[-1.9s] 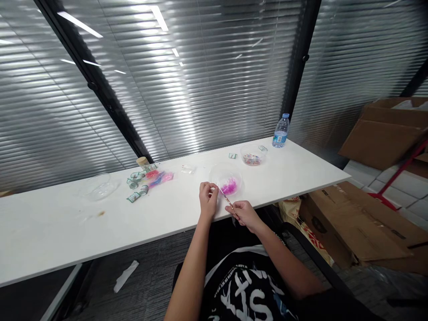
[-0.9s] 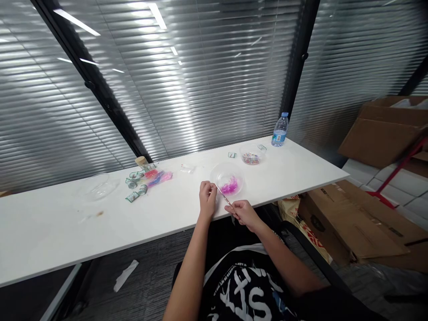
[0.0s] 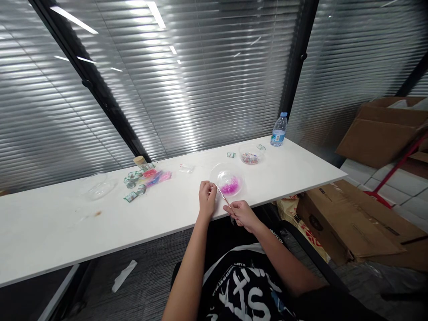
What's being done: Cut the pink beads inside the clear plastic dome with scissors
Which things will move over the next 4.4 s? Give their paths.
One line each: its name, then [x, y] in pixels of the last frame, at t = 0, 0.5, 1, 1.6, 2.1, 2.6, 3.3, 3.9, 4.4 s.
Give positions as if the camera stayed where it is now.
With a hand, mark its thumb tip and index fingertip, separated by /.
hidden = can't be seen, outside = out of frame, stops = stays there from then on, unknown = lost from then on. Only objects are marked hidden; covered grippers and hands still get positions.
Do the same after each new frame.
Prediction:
small rose-gold scissors: [227, 202] [227, 202] [233, 200] [235, 194] [237, 191] [236, 190] [236, 190] [232, 196] [232, 197]
right hand: [222, 206]/[233, 213] [222, 204]/[231, 213] [227, 199]/[233, 209] [232, 200]/[243, 209] [237, 198]/[244, 202] [235, 196]/[241, 197] [234, 198]/[243, 203] [230, 203]/[243, 208] [232, 204]/[245, 207]

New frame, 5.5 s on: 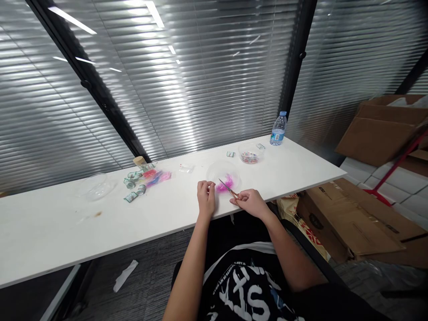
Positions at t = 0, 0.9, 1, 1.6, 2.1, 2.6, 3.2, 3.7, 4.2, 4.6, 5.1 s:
small rose-gold scissors: [232, 192] [231, 197] [231, 197] [229, 197] [229, 199] [228, 200] [227, 202] [227, 201] [227, 203] [232, 197] [238, 188]
right hand: [230, 201]/[243, 207] [229, 204]/[243, 208] [229, 204]/[243, 208] [226, 203]/[237, 210] [225, 205]/[236, 212] [224, 207]/[236, 213] [222, 205]/[234, 213] [223, 204]/[233, 212] [222, 205]/[232, 214] [228, 201]/[239, 211] [241, 193]/[246, 191]

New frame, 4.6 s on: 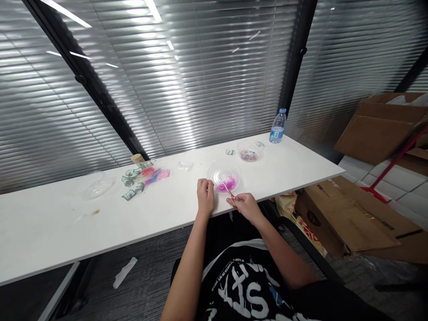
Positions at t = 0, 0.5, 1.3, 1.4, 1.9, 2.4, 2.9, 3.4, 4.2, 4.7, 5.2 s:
small rose-gold scissors: [231, 194] [236, 186] [235, 186] [235, 186] [235, 185] [233, 191] [232, 190] [228, 196] stops
left hand: [210, 182]/[214, 188] [213, 182]/[215, 187] [213, 182]/[214, 186] [213, 182]/[214, 186] [214, 184]/[215, 181] [215, 182]/[215, 179] [213, 182]/[215, 181] [213, 182]/[215, 182] stops
right hand: [227, 199]/[237, 208] [240, 191]/[245, 189] [237, 189]/[239, 184] [237, 190]/[239, 185] [238, 190]/[242, 186] [234, 198]/[246, 199] [232, 199]/[245, 200] [224, 202]/[235, 209] [226, 202]/[238, 207] [227, 202]/[237, 208] [224, 203]/[234, 210]

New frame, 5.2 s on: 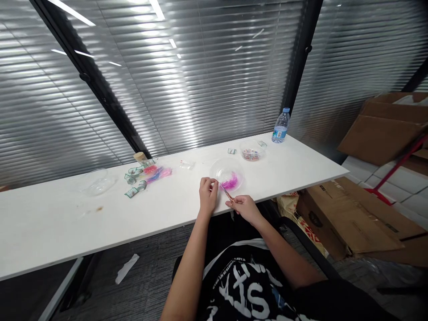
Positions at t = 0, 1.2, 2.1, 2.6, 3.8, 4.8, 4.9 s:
small rose-gold scissors: [229, 197] [230, 196] [230, 198] [229, 198] [231, 194] [210, 176] [214, 173]
left hand: [216, 182]/[218, 183] [218, 182]/[220, 185] [218, 182]/[220, 185] [217, 183]/[220, 186] [215, 184]/[217, 189] [208, 183]/[210, 189] [208, 183]/[210, 188]
right hand: [226, 202]/[236, 209] [227, 201]/[237, 209] [226, 202]/[237, 210] [226, 202]/[236, 210] [227, 197]/[237, 207] [213, 182]/[213, 188] [215, 179]/[216, 185]

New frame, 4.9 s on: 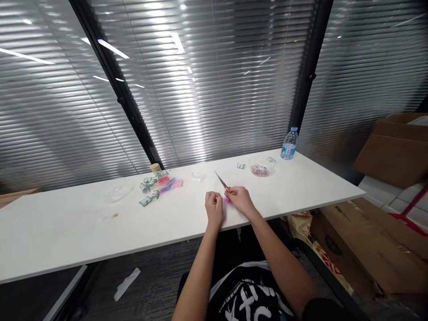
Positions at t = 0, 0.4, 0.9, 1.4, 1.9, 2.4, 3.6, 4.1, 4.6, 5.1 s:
small rose-gold scissors: [225, 186] [242, 185] [256, 181] [252, 184] [249, 183] stops
left hand: [219, 196]/[221, 201] [222, 195]/[224, 197] [223, 195]/[226, 198] [219, 189]/[225, 188] [221, 194]/[224, 201] [224, 196]/[226, 201] [226, 196]/[228, 198] [231, 185]/[231, 190] [233, 186]/[231, 193] [227, 196]/[230, 197]
right hand: [226, 192]/[227, 198] [242, 192]/[243, 197] [248, 187]/[250, 193] [246, 189]/[248, 194] stops

